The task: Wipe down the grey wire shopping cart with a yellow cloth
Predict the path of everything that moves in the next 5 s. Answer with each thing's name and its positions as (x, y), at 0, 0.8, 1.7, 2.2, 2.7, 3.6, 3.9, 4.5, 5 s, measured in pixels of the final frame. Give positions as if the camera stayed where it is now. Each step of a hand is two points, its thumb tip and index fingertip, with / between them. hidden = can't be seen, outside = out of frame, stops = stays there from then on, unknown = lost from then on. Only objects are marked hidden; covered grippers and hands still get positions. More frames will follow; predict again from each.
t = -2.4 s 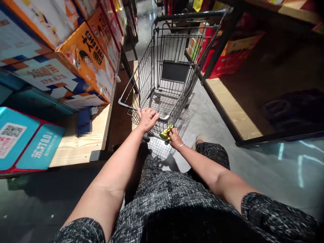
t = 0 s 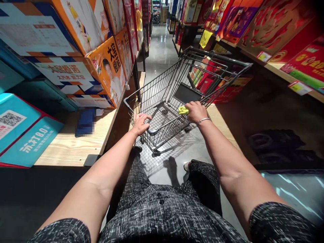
grey wire shopping cart: (175, 100) (196, 106) (201, 111) (200, 111) (204, 111) (203, 110) (200, 109) (199, 108) (194, 109)
yellow cloth: (183, 111) (160, 125) (180, 126) (167, 144) (198, 119) (206, 118) (177, 134) (210, 124) (183, 131)
left hand: (147, 126)/(151, 120) (150, 116)/(156, 121) (158, 120)/(158, 124) (160, 122)/(156, 126) (160, 121)/(156, 127) (174, 121)/(174, 119) (176, 115)/(176, 122) (171, 111)/(172, 118) (165, 111)/(163, 116)
right hand: (189, 113)/(185, 110) (161, 132)/(155, 127) (180, 135)/(176, 128) (170, 147)/(164, 145) (197, 128)/(197, 117) (206, 129)/(204, 115) (180, 144)/(175, 135) (207, 131)/(211, 120) (186, 138)/(180, 131)

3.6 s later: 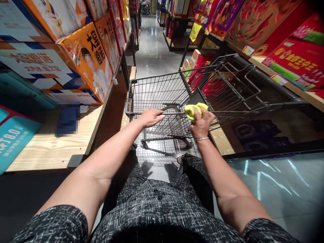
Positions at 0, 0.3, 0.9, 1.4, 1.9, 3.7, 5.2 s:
grey wire shopping cart: (191, 103) (189, 102) (188, 101) (183, 102) (182, 103) (178, 98) (176, 98)
yellow cloth: (195, 111) (169, 129) (199, 116) (174, 125) (216, 109) (222, 115) (243, 113)
left hand: (164, 115)/(164, 113) (166, 109)/(166, 116) (160, 105)/(163, 112) (155, 106)/(153, 111) (154, 106)/(154, 110) (178, 110)/(180, 102) (183, 114)/(188, 106)
right hand: (195, 122)/(193, 108) (172, 138)/(167, 130) (197, 123)/(200, 112) (177, 131)/(172, 125) (212, 119)/(214, 107) (217, 122)/(217, 116) (243, 122)/(240, 110)

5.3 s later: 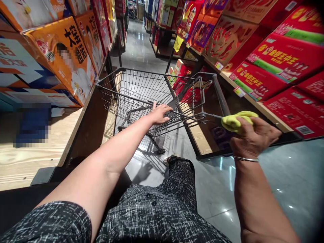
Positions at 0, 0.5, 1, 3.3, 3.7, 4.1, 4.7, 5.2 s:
grey wire shopping cart: (162, 103) (159, 105) (158, 105) (149, 107) (149, 105) (150, 105) (153, 106) (152, 111)
yellow cloth: (237, 122) (197, 115) (208, 121) (188, 100) (151, 112) (137, 130) (179, 118) (180, 105)
left hand: (168, 118)/(172, 111) (166, 124)/(171, 112) (165, 117)/(168, 114) (133, 112)/(133, 94) (133, 112)/(133, 95) (131, 112)/(134, 95) (128, 110)/(131, 94) (166, 118)/(176, 103)
right hand: (236, 128)/(238, 116) (204, 119)/(192, 111) (207, 127)/(204, 119) (190, 105)/(191, 102) (152, 118)/(156, 118) (139, 145)/(138, 135) (184, 126)/(178, 124) (179, 108)/(182, 89)

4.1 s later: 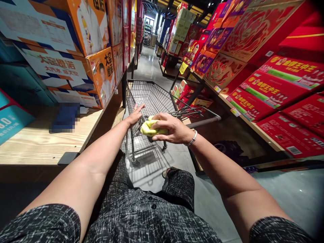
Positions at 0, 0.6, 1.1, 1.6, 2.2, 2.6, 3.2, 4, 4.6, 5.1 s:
grey wire shopping cart: (158, 113) (160, 115) (161, 117) (161, 117) (161, 117) (161, 117) (165, 114) (162, 112) (159, 108) (159, 112)
yellow cloth: (151, 128) (183, 125) (184, 113) (181, 115) (176, 118) (170, 124) (215, 115) (177, 112) (196, 117) (192, 128)
left hand: (142, 117)/(146, 104) (139, 115)/(143, 103) (173, 122)/(181, 112) (171, 123)/(175, 117) (175, 115)/(175, 106) (160, 117)/(167, 94) (164, 141)/(162, 130) (146, 125)/(149, 114) (140, 113)/(136, 103) (140, 115)/(136, 94)
right hand: (151, 139)/(151, 132) (186, 131)/(181, 130) (184, 115)/(186, 103) (194, 104)/(183, 105) (180, 118)/(168, 114) (167, 126)/(165, 118) (217, 113)/(221, 105) (174, 117)/(173, 112) (193, 113)/(193, 114) (186, 125)/(184, 123)

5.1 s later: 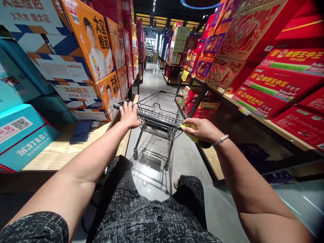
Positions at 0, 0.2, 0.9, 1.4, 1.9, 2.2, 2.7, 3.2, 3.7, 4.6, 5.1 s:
grey wire shopping cart: (159, 119) (161, 120) (162, 121) (162, 121) (161, 122) (163, 123) (165, 125) (166, 127) (167, 129) (170, 132) (172, 134)
yellow cloth: (190, 131) (187, 132) (184, 134) (178, 130) (166, 131) (156, 130) (175, 130) (167, 132) (164, 134) (146, 102) (158, 135)
left hand: (142, 123)/(137, 105) (173, 142)/(180, 127) (172, 137)/(168, 140) (175, 147)/(170, 137) (147, 131)/(149, 132) (131, 124)/(132, 121) (125, 116)/(113, 107) (135, 114)/(114, 103) (132, 114)/(117, 99) unknown
right hand: (183, 129)/(183, 127) (183, 135)/(179, 130) (180, 137)/(182, 129) (176, 125)/(175, 123) (162, 126)/(161, 127) (153, 126)/(153, 127) (172, 125)/(173, 126) (164, 126)/(165, 128) (161, 128)/(162, 131) (148, 105)/(146, 96) (158, 137)/(154, 136)

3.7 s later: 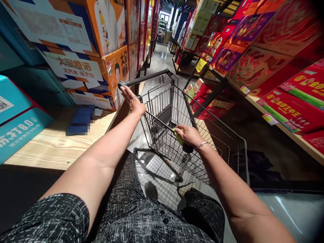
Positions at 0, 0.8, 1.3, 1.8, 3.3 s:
yellow cloth: (179, 136) (160, 93) (165, 132) (174, 91) (182, 121)
right hand: (176, 129)/(175, 132) (161, 96)/(161, 85) (165, 134)/(160, 132) (175, 93)/(174, 86) (186, 122)/(185, 121)

